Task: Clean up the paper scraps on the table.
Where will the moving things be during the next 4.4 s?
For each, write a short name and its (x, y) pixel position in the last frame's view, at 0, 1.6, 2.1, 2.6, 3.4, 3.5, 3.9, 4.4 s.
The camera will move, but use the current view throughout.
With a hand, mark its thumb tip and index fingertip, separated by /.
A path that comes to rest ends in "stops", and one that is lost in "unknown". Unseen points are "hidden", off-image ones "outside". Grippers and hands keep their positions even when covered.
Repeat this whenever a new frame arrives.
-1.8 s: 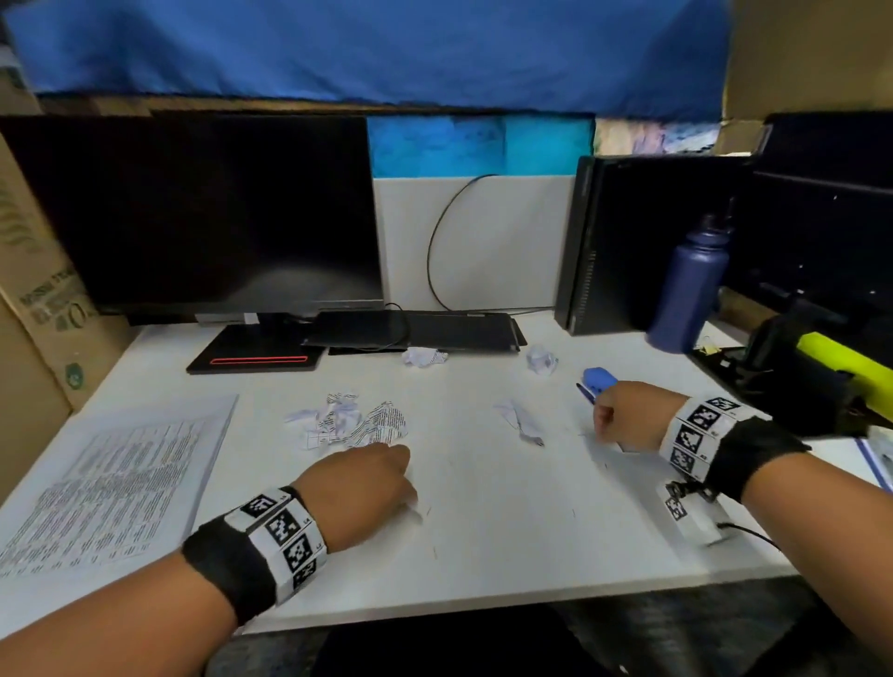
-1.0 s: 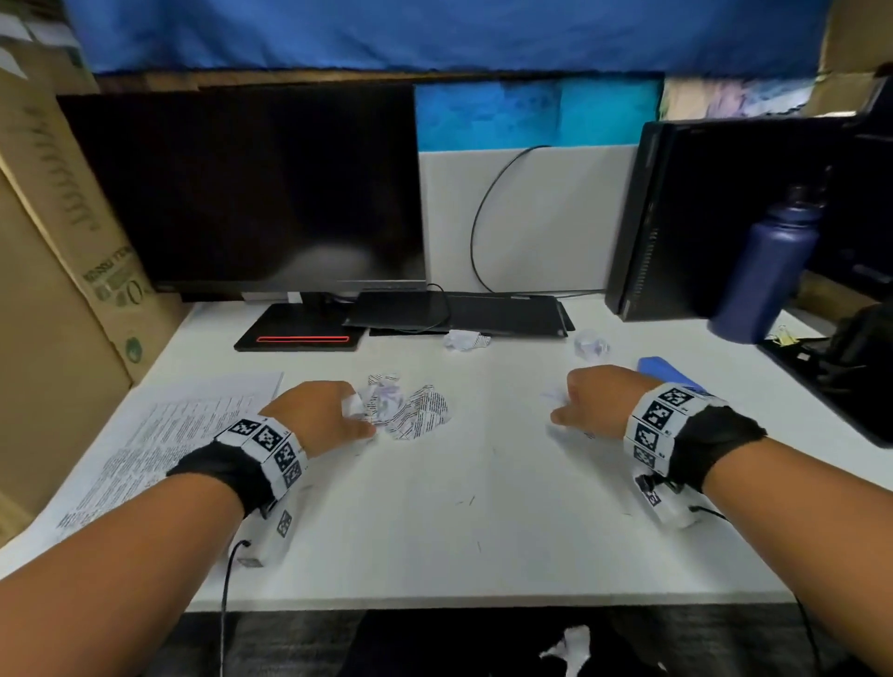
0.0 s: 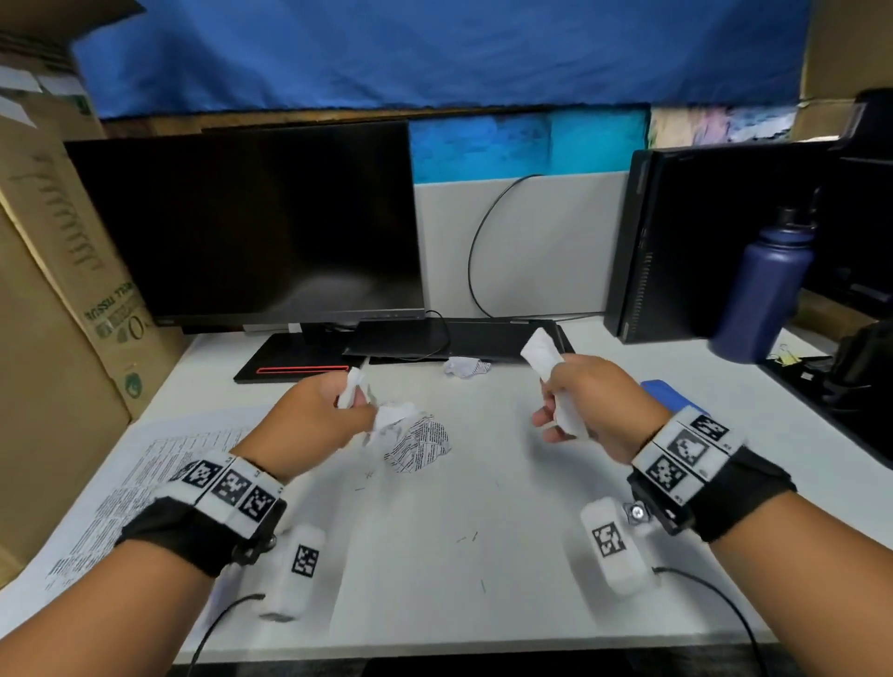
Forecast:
crumpled printed paper scrap: (417, 444) (417, 444) (417, 444) (417, 444) (445, 441) (445, 427) (327, 365) (348, 421)
folded white paper scrap: (550, 370) hidden outside hidden hidden hidden hidden hidden
small crumpled paper ball: (592, 371) (592, 371) (592, 371) (592, 371) (573, 376) (569, 378) hidden hidden

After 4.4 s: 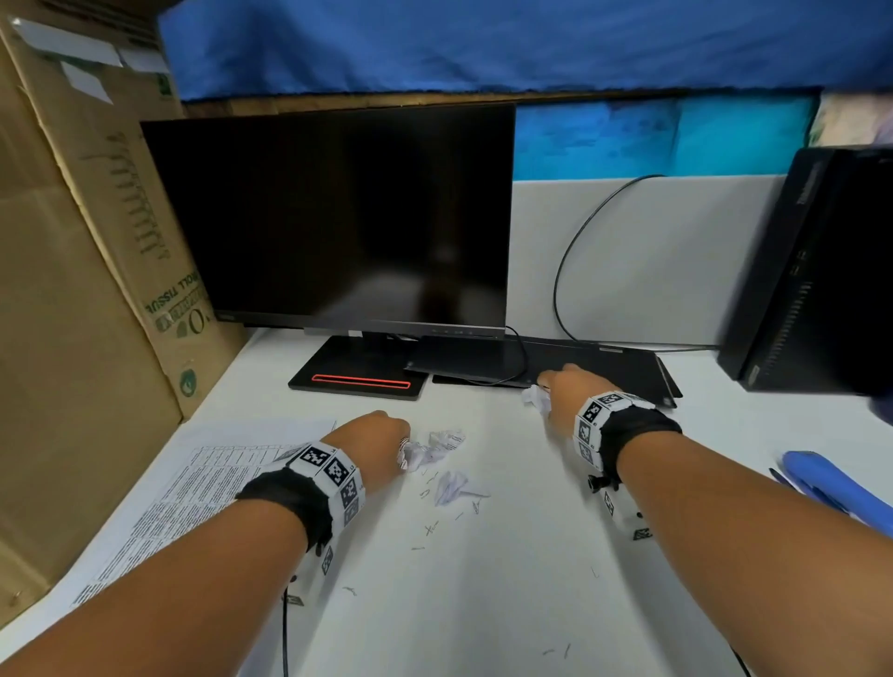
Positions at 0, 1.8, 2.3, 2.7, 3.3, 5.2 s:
crumpled white paper wad: (536, 399) hidden outside hidden hidden hidden

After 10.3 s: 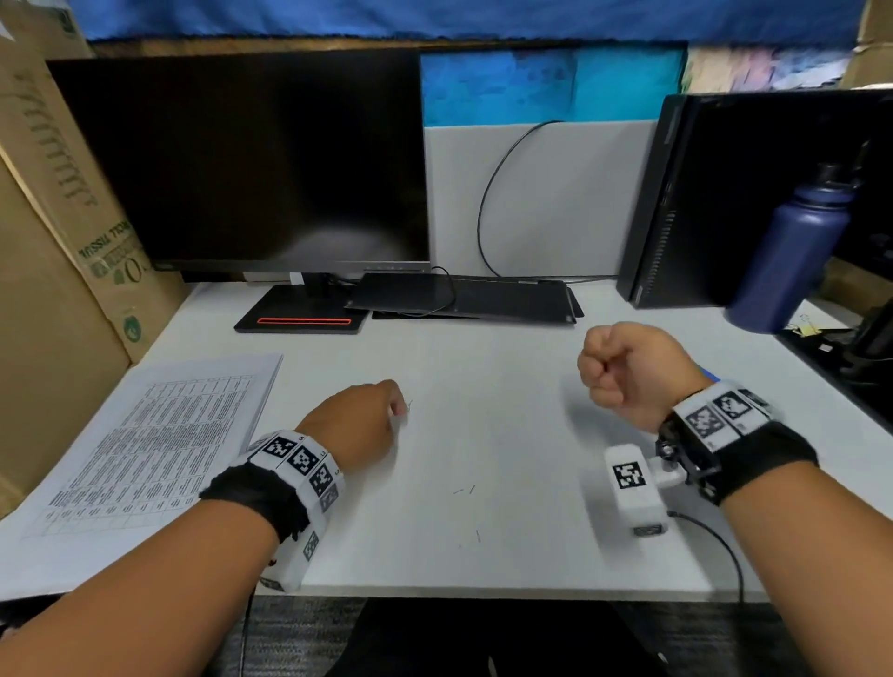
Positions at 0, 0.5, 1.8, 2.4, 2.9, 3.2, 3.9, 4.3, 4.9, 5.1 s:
left hand: (379, 420)/(400, 416) (516, 393)/(538, 375) (402, 409)/(414, 416) (390, 392)/(404, 386) (390, 402)/(385, 412) (519, 432)/(518, 432) (351, 396)/(351, 408) (355, 403)/(359, 413) (321, 418)/(323, 422) (301, 467)/(300, 468)
right hand: (593, 360)/(603, 358) (527, 410)/(510, 383) (581, 400)/(557, 407) (582, 401)/(559, 409) (588, 398)/(562, 406) (555, 399)/(516, 403) (587, 401)/(570, 402) (576, 402)/(554, 406) (571, 399)/(563, 411) (525, 363)/(543, 392)

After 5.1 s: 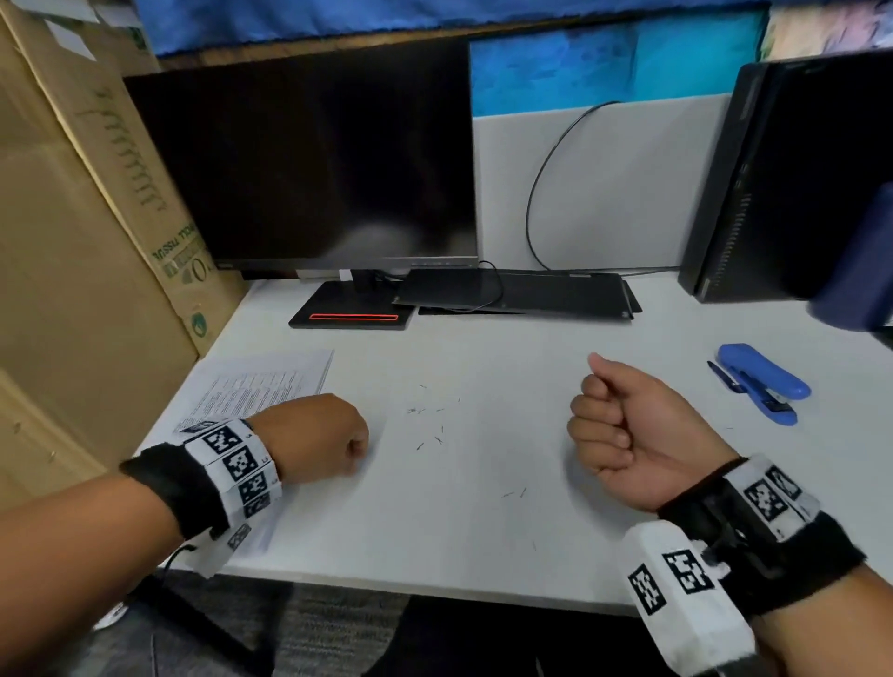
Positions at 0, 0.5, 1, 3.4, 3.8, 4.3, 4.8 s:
left hand: (353, 461)/(351, 462) (373, 446)/(363, 453) (345, 451)/(347, 459) unknown
right hand: (583, 364)/(603, 395) (439, 396)/(438, 403) (424, 395)/(422, 400) unknown

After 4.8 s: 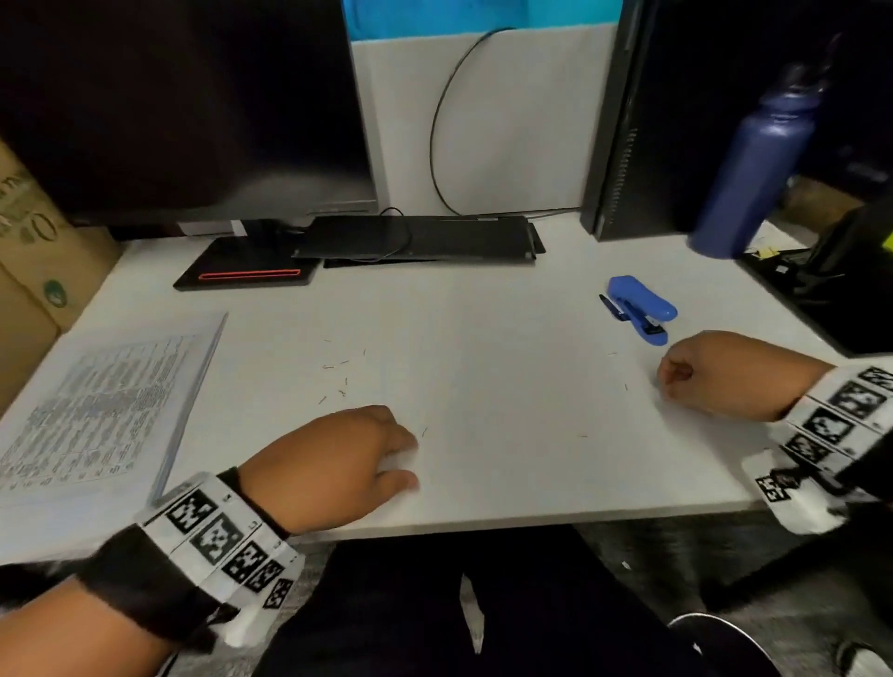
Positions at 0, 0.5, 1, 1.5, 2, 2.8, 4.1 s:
left hand: (418, 473)/(415, 451) (399, 439)/(417, 446) (410, 478)/(410, 480) (440, 470)/(438, 474) (364, 381)/(374, 376) (413, 426)/(412, 429) (430, 412)/(422, 419)
right hand: (664, 388)/(669, 400) (623, 378)/(613, 381) (623, 365)/(613, 377) (634, 347)/(636, 337) (613, 375)/(610, 380) (634, 331)/(627, 322) (609, 330)/(624, 333)

